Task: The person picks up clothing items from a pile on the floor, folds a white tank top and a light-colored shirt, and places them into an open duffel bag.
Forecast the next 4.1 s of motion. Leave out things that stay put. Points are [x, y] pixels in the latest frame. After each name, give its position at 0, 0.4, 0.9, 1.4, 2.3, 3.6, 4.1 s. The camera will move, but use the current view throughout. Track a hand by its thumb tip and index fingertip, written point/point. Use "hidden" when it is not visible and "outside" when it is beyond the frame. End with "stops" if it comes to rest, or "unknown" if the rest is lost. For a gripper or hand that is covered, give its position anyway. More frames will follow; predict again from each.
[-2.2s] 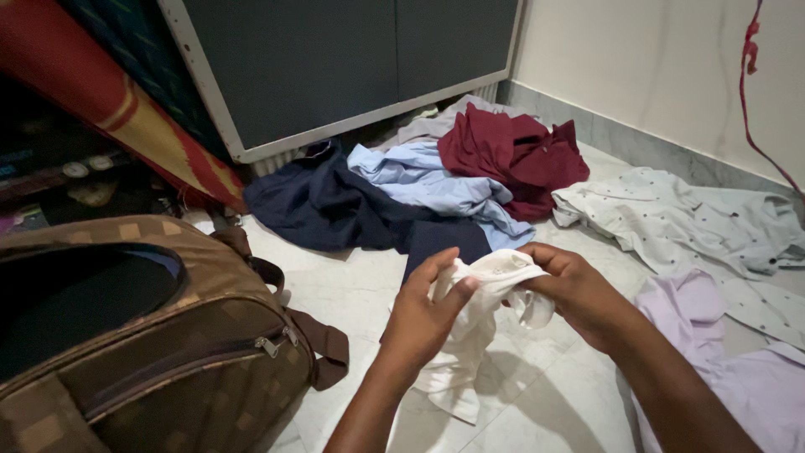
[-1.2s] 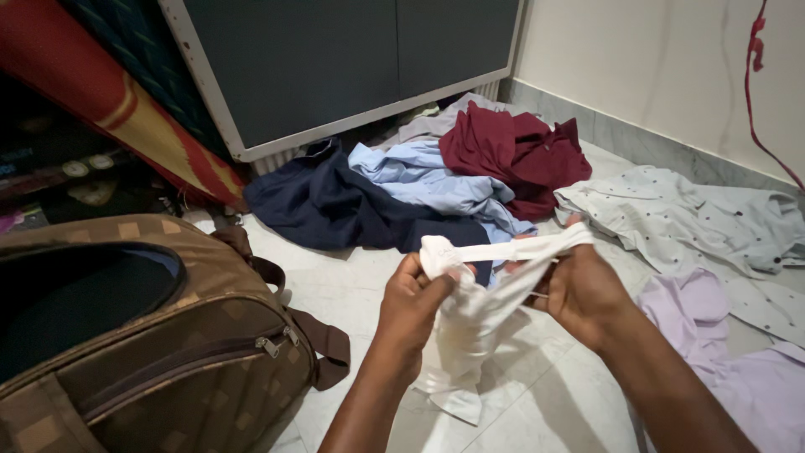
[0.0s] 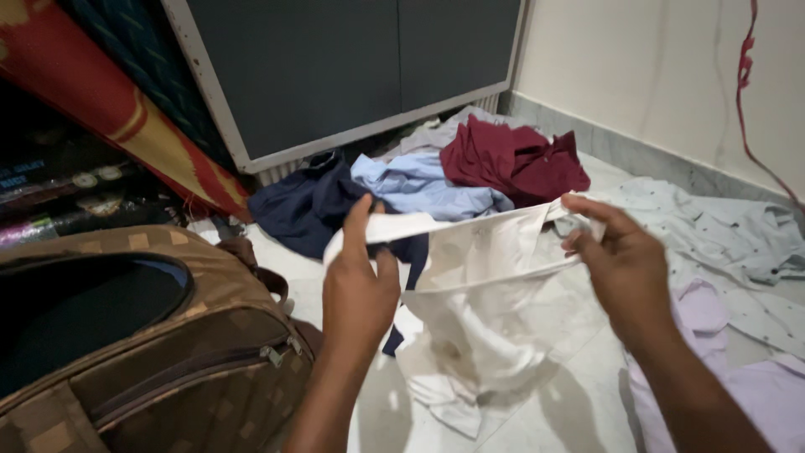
white tank top: [478, 308] [466, 292] [510, 184] [520, 175] [480, 357] [499, 345] [502, 345]
left hand: [384, 254]/[367, 207] [369, 203]/[372, 201] outside/[387, 7] outside [468, 297]/[459, 263] [481, 297]/[494, 303] [466, 274]/[483, 283]
right hand: [572, 236]/[568, 200] [540, 248]/[555, 158] [568, 3]/outside outside [512, 268]/[500, 240] [535, 271]/[512, 269] [523, 271]/[507, 271]

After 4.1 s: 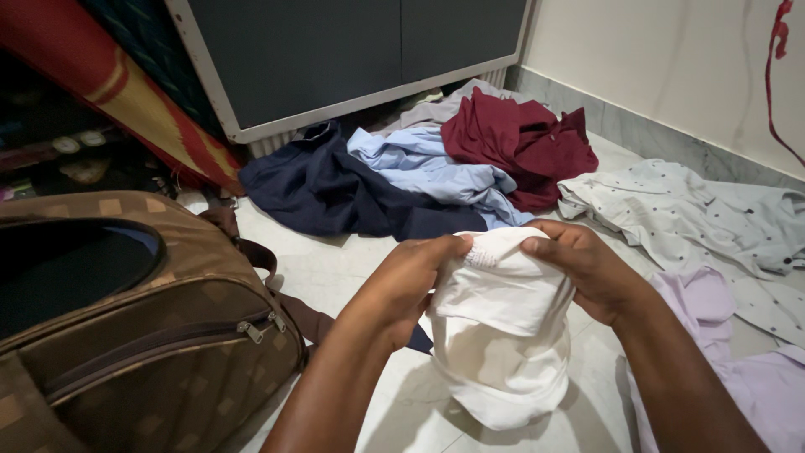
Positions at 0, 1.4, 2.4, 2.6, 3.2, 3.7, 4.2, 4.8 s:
white tank top: [501, 321] [469, 341] [629, 314] [580, 277] [486, 280] [469, 298] [454, 284] [484, 288]
left hand: [464, 244]/[483, 255] [469, 301]/[484, 298] outside [724, 179]/[705, 148] [458, 211]/[483, 229] [465, 255]/[478, 271] [388, 236]/[414, 233] [325, 160]/[337, 134]
right hand: [526, 243]/[509, 245] [519, 246]/[503, 250] [508, 303]/[508, 293] [508, 280]/[507, 269] [536, 246]/[517, 224] [543, 257]/[487, 275] [524, 234]/[506, 232] [596, 184]/[582, 158]

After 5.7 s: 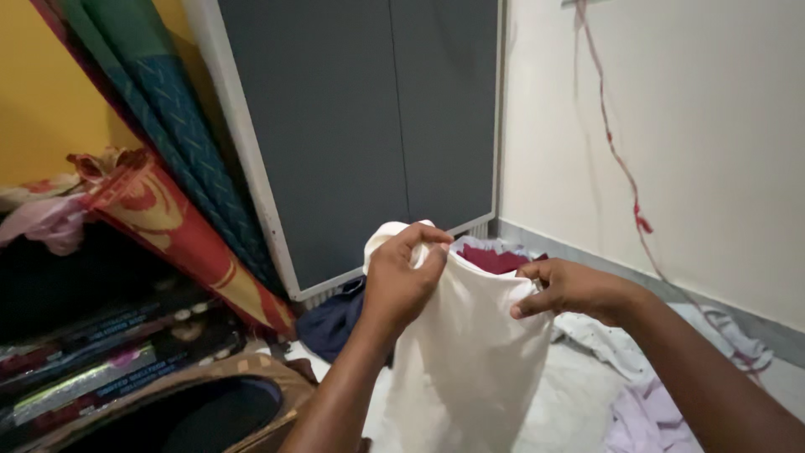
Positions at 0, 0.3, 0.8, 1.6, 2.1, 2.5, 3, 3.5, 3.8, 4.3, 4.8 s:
white tank top: [463, 352] [471, 390] [490, 331] [507, 399] [516, 432] [541, 351] [529, 343] [486, 349] [480, 362] [492, 365] [453, 334]
left hand: [443, 244]/[444, 241] [426, 331]/[414, 318] [402, 316]/[409, 313] [447, 338]/[458, 340] [461, 442]/[465, 434] [476, 384]/[483, 398] [455, 334]/[473, 339] [421, 287]/[420, 292] [398, 307]/[393, 304] [435, 354]/[454, 349] [403, 313]/[424, 298]
right hand: [511, 312]/[508, 296] [502, 353]/[515, 358] [548, 293]/[529, 296] [547, 336]/[539, 337] [540, 346]/[546, 356] [561, 250]/[559, 256] [532, 229]/[525, 238] [577, 244]/[564, 252] [599, 264]/[590, 272] [558, 243]/[551, 248] [562, 220]/[550, 234]

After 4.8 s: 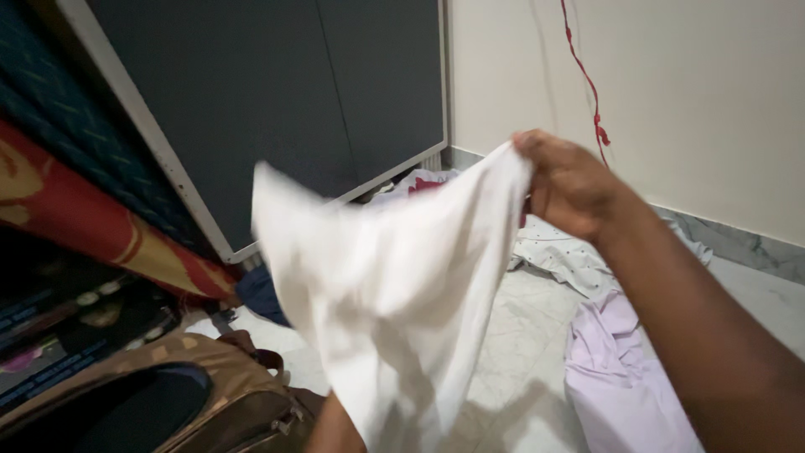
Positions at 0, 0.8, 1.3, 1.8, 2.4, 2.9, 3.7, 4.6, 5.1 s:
white tank top: [396, 289] [403, 344] [395, 326] [407, 353] [388, 325] [424, 321] [387, 336] [383, 322] [416, 335]
left hand: [334, 272]/[361, 249] [359, 328]/[390, 314] [326, 319]/[362, 299] [339, 312]/[371, 294] [279, 313]/[314, 287] [385, 274]/[417, 260] [331, 274]/[369, 262] [301, 277]/[349, 262] [287, 313]/[340, 300]
right hand: [519, 135]/[505, 155] [471, 244]/[447, 286] [503, 217]/[476, 232] [485, 324]/[470, 322] [512, 244]/[498, 252] [488, 247]/[467, 265] [462, 313]/[456, 293] [509, 197]/[509, 210] [517, 208]/[500, 207]

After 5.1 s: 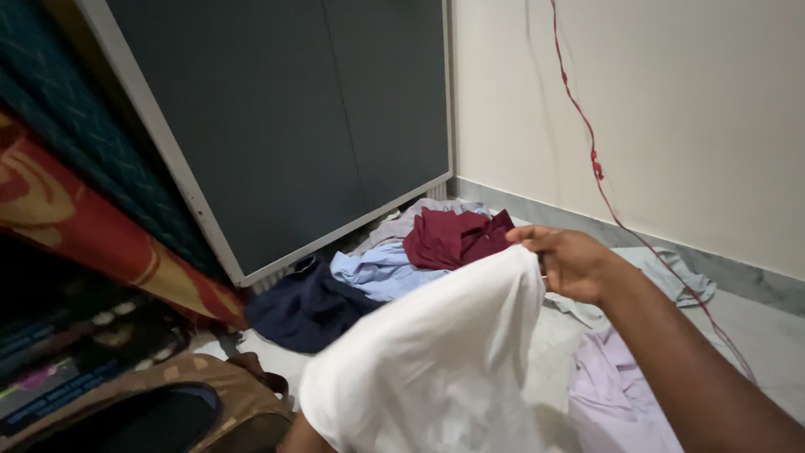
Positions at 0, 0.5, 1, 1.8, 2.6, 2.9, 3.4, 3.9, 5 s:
white tank top: [428, 359] [403, 346] [428, 374] [445, 331] [440, 328] [445, 323] [453, 306] [439, 294] [447, 344]
left hand: [308, 335]/[356, 324] [318, 340]/[370, 334] [323, 339]/[381, 337] [332, 295]/[354, 299] [305, 255]/[328, 283] [312, 257]/[317, 277] [294, 264]/[297, 285] [275, 254]/[285, 274] [433, 236]/[434, 238]
right hand: [523, 238]/[507, 237] [527, 257]/[489, 281] [525, 267]/[505, 289] [551, 245]/[523, 259] [560, 227]/[543, 232] [562, 230]/[539, 242] [571, 214]/[557, 222] [567, 195]/[549, 208] [446, 261]/[431, 267]

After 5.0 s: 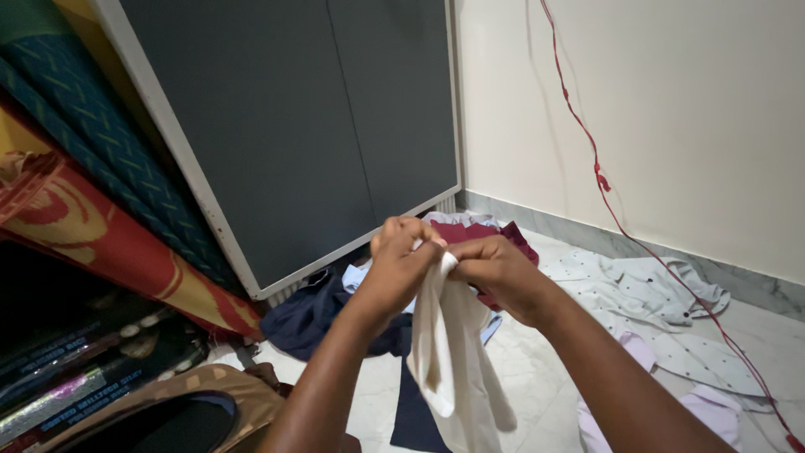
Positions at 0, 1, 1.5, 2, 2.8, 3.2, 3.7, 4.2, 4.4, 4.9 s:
white tank top: [453, 352] [487, 319] [507, 308] [505, 344] [486, 347] [490, 342] [463, 367] [494, 364] [495, 347] [490, 348]
left hand: [438, 247]/[440, 249] [430, 346]/[445, 308] [447, 355]/[451, 311] [449, 323]/[438, 312] [453, 300]/[426, 295] [456, 280]/[492, 300] [422, 273]/[474, 287] [430, 335]/[435, 352] [433, 336]/[433, 347] [416, 305]/[430, 309]
right hand: [452, 271]/[437, 277] [493, 238]/[481, 231] [508, 241]/[496, 235] [536, 252]/[524, 247] [543, 259]/[523, 252] [519, 229]/[496, 237] [516, 292]/[486, 308] [505, 293]/[490, 310] [508, 292]/[492, 304] [511, 292]/[495, 305]

